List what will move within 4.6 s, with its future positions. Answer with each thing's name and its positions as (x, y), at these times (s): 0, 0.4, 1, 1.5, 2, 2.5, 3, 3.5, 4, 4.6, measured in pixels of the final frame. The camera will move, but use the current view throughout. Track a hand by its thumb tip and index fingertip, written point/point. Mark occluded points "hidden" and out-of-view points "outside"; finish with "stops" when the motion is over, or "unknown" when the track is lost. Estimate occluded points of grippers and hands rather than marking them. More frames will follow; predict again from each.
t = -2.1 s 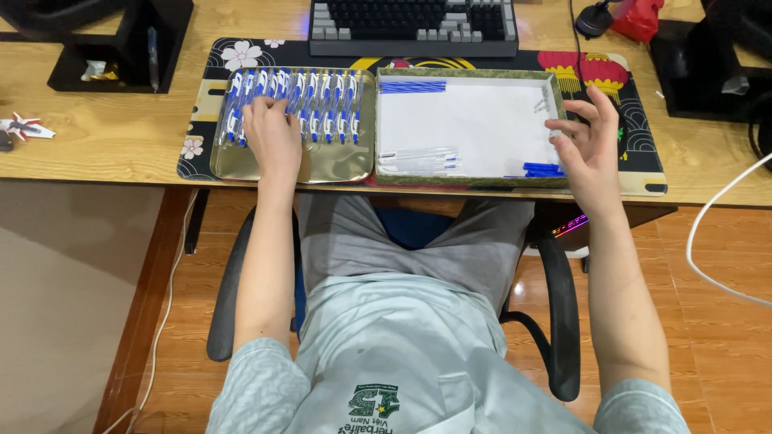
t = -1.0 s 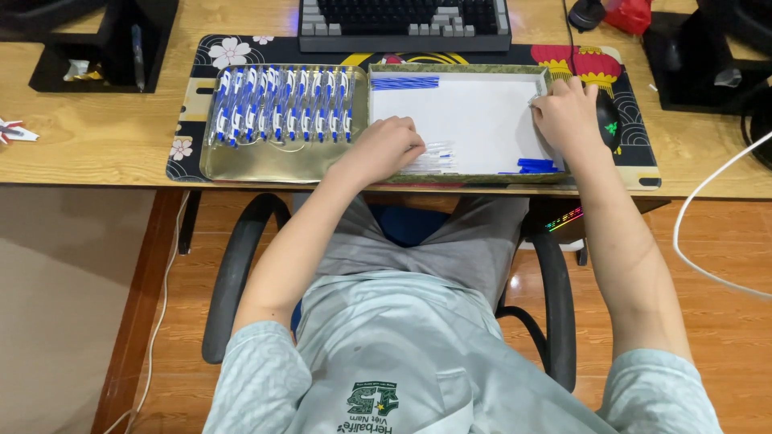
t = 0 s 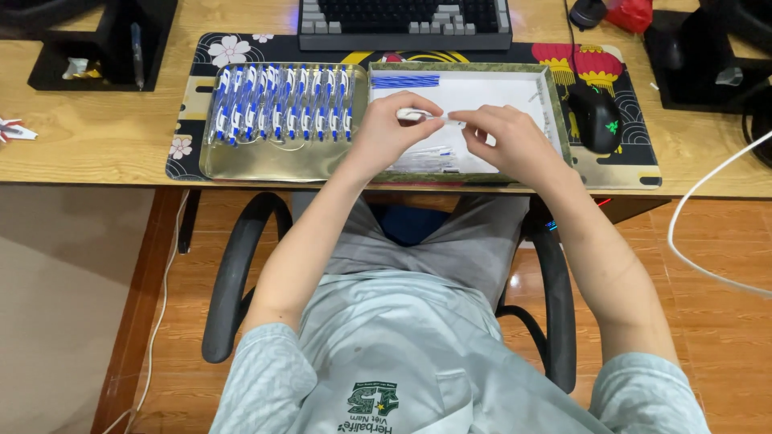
clear pen barrel with white clip: (420, 117) (430, 115) (426, 121) (420, 125) (421, 135) (386, 122) (373, 120) (370, 118) (367, 114) (382, 119)
thin blue ink refill: hidden hidden hidden hidden hidden hidden hidden (406, 87) (424, 109) (465, 72)
small metal spring: hidden (474, 112) (462, 118) (454, 120) hidden hidden hidden hidden hidden hidden
left hand: (440, 125)/(441, 113) (443, 125)/(434, 113) (437, 128)/(430, 119) (431, 131)/(423, 124) (436, 139)/(429, 133) (402, 128)/(388, 123) (393, 125)/(378, 120) (389, 121)/(373, 118) (379, 115)/(372, 112) (396, 119)/(402, 105)
right hand: (468, 132)/(454, 122) (478, 118)/(472, 111) (471, 120)/(463, 116) (465, 124)/(455, 118) (456, 126)/(449, 121) (428, 119)/(422, 97) (418, 112)/(420, 94) (416, 112)/(420, 90) (442, 111)/(446, 109) (455, 99)/(459, 95)

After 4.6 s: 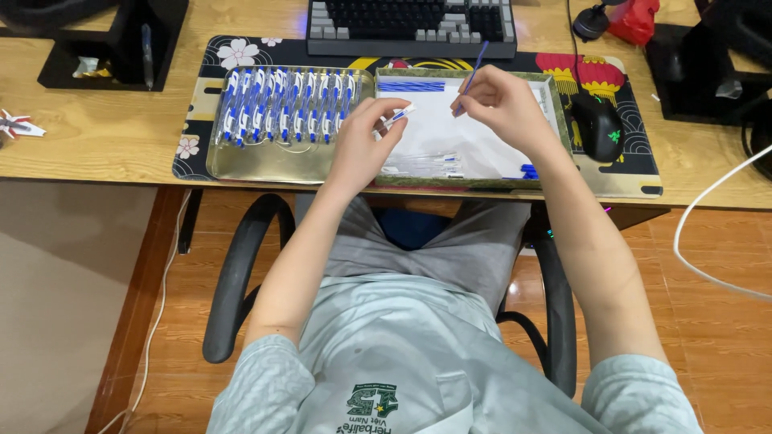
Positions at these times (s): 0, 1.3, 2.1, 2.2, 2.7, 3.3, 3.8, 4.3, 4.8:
clear pen barrel with white clip: (388, 121) (406, 128) (428, 140) (428, 140) (432, 136) (435, 142) (449, 152) (358, 103) (336, 102)
thin blue ink refill: (472, 76) (406, 129) hidden hidden hidden hidden hidden hidden hidden
blue pen plunger: (533, 168) (537, 163) (483, 119) (480, 118) (471, 120) (470, 129) (471, 145) hidden hidden
left hand: (403, 120)/(409, 107) (423, 128)/(428, 112) (444, 140)/(453, 126) (445, 141)/(454, 126) (444, 139)/(453, 124) (447, 144)/(458, 130) (453, 159)/(467, 142) (369, 107)/(376, 90) (292, 76)/(296, 80)
right hand: (461, 102)/(465, 99) (540, 166)/(544, 168) (488, 108)/(489, 107) (486, 108)/(490, 104) (478, 112)/(484, 112) (478, 113)/(475, 86) (446, 154)/(457, 84) (510, 124)/(529, 63) (554, 106)/(574, 63)

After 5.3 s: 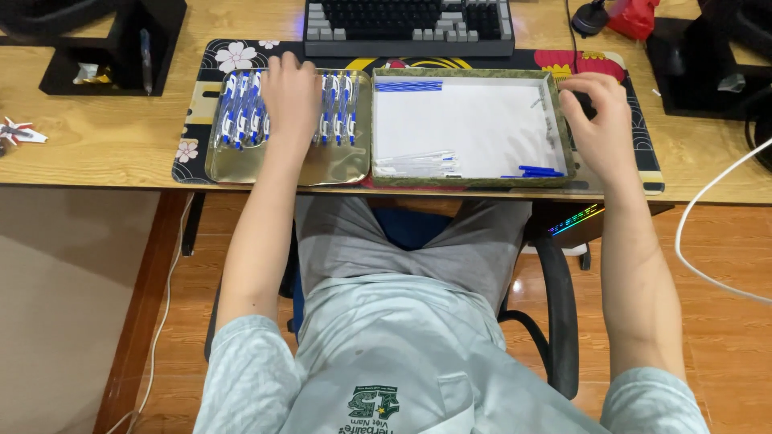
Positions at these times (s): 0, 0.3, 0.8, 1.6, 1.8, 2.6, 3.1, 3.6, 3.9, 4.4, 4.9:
clear pen barrel with white clip: hidden hidden (420, 153) (421, 96) (423, 96) (429, 99) (431, 102) (429, 101) (429, 104) (419, 137) (345, 115)
left hand: (314, 77)/(310, 79) (427, 146)/(420, 143) (429, 147)/(416, 154) (412, 88)/(399, 88) (410, 91)/(398, 92) (412, 93)/(405, 92) (414, 95)/(406, 95) (411, 95)/(404, 96) (417, 104)/(410, 104) (408, 149)/(432, 126) (352, 132)/(348, 110)
right hand: (563, 92)/(557, 87) (544, 102)/(543, 103) (520, 107)/(525, 108) (473, 117)/(465, 105) (478, 104)/(471, 101) (481, 95)/(477, 93) (478, 98)/(476, 96) (478, 101)/(476, 100) (478, 103)/(477, 101) (448, 121)/(443, 128) (418, 102)/(415, 97)

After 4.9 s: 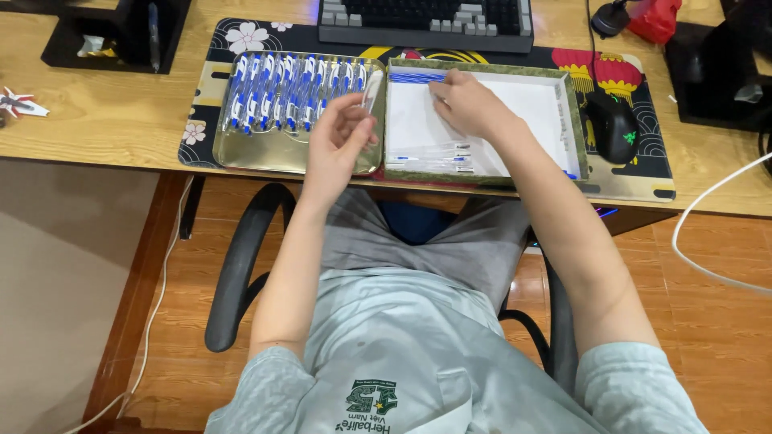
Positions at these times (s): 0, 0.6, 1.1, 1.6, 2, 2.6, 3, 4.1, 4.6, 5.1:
clear pen barrel with white clip: (365, 106) (358, 107) (362, 117) (393, 121) (410, 127) (423, 136) (426, 135) (447, 139) stops
thin blue ink refill: hidden (420, 84) (443, 112) (488, 98) (478, 108) (424, 136) (427, 135) hidden hidden hidden
blue pen plunger: hidden hidden hidden (551, 171) (551, 171) (550, 167) (542, 163) (501, 125) (497, 126) (493, 132)
left hand: (372, 124)/(369, 100) (359, 127)/(357, 105) (369, 126)/(366, 116) (406, 121)/(414, 108) (422, 128)/(430, 117) (437, 139)/(444, 125) (439, 137)/(446, 123) (458, 145)/(466, 132) (453, 141)/(466, 126) (459, 144)/(469, 132)
right hand: (436, 96)/(432, 92) (435, 95)/(438, 95) (462, 112)/(461, 113) (498, 101)/(493, 101) (489, 107)/(485, 110) (545, 170)/(543, 169) (537, 172)/(542, 168) (512, 118)/(519, 112) (501, 127)/(508, 116) (499, 133)/(503, 107)

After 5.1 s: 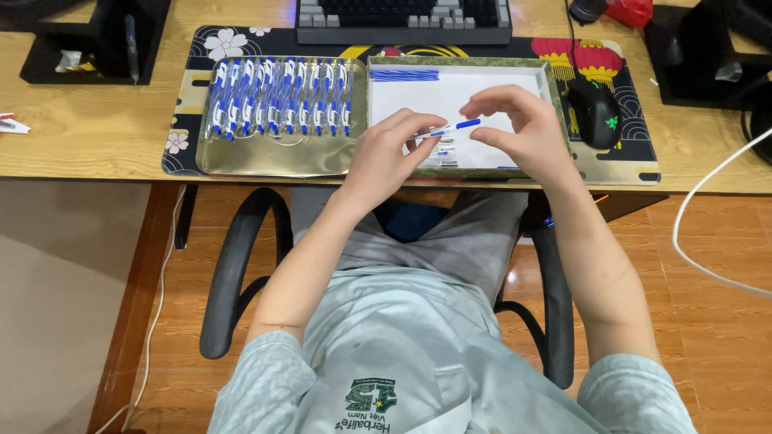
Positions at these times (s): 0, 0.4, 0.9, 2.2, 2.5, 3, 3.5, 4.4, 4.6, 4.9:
clear pen barrel with white clip: (427, 134) (445, 150) (446, 154) (286, 92) (285, 93) (283, 90) hidden hidden hidden hidden
clear pen barrel with white clip: hidden hidden hidden (412, 145) (412, 145) (412, 145) (412, 145) (412, 145) (412, 145) (421, 123)
blue pen plunger: (466, 124) (476, 145) hidden hidden hidden hidden hidden hidden hidden hidden
left hand: (435, 139)/(444, 126) (450, 155)/(460, 143) (452, 161)/(464, 143) (292, 106)/(292, 93) (301, 115)/(301, 103) (288, 106)/(286, 92) (313, 119)/(303, 114) (361, 109)/(349, 106) (361, 108)/(355, 98) (410, 123)/(412, 109)
right hand: (473, 125)/(477, 99) (467, 149)/(471, 74) (449, 157)/(461, 79) (518, 126)/(535, 78) (513, 126)/(527, 82) (509, 128)/(519, 87) (504, 129)/(514, 88) (460, 126)/(454, 121) (442, 137)/(440, 132) (443, 128)/(442, 122)

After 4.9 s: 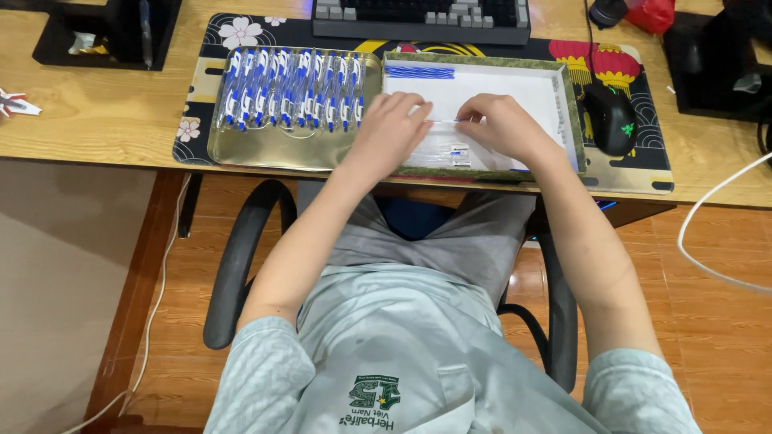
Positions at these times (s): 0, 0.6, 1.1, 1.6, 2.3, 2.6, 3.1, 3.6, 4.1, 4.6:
clear pen barrel with white clip: (439, 122) (438, 109) (434, 109) (417, 103) (423, 108) (419, 103) (407, 97) (393, 102) (414, 102) (408, 108)
thin blue ink refill: hidden hidden hidden hidden hidden hidden (420, 79) (460, 103) (511, 59) (488, 95)
small metal spring: hidden hidden hidden (478, 107) (453, 100) hidden hidden hidden hidden hidden
left hand: (427, 121)/(429, 107) (425, 117)/(439, 103) (422, 118)/(435, 104) (410, 114)/(419, 100) (418, 115)/(430, 101) (413, 111)/(424, 98) (401, 107)/(407, 91) (398, 104)/(399, 93) (420, 106)/(421, 96) (418, 109)/(415, 101)
right hand: (460, 128)/(458, 122) (556, 83)/(559, 94) (554, 77)/(555, 86) (478, 106)/(477, 109) (456, 97)/(452, 101) (461, 72)/(443, 80) (437, 95)/(438, 87) (482, 114)/(480, 116) (495, 67)/(486, 71) (499, 96)/(486, 92)

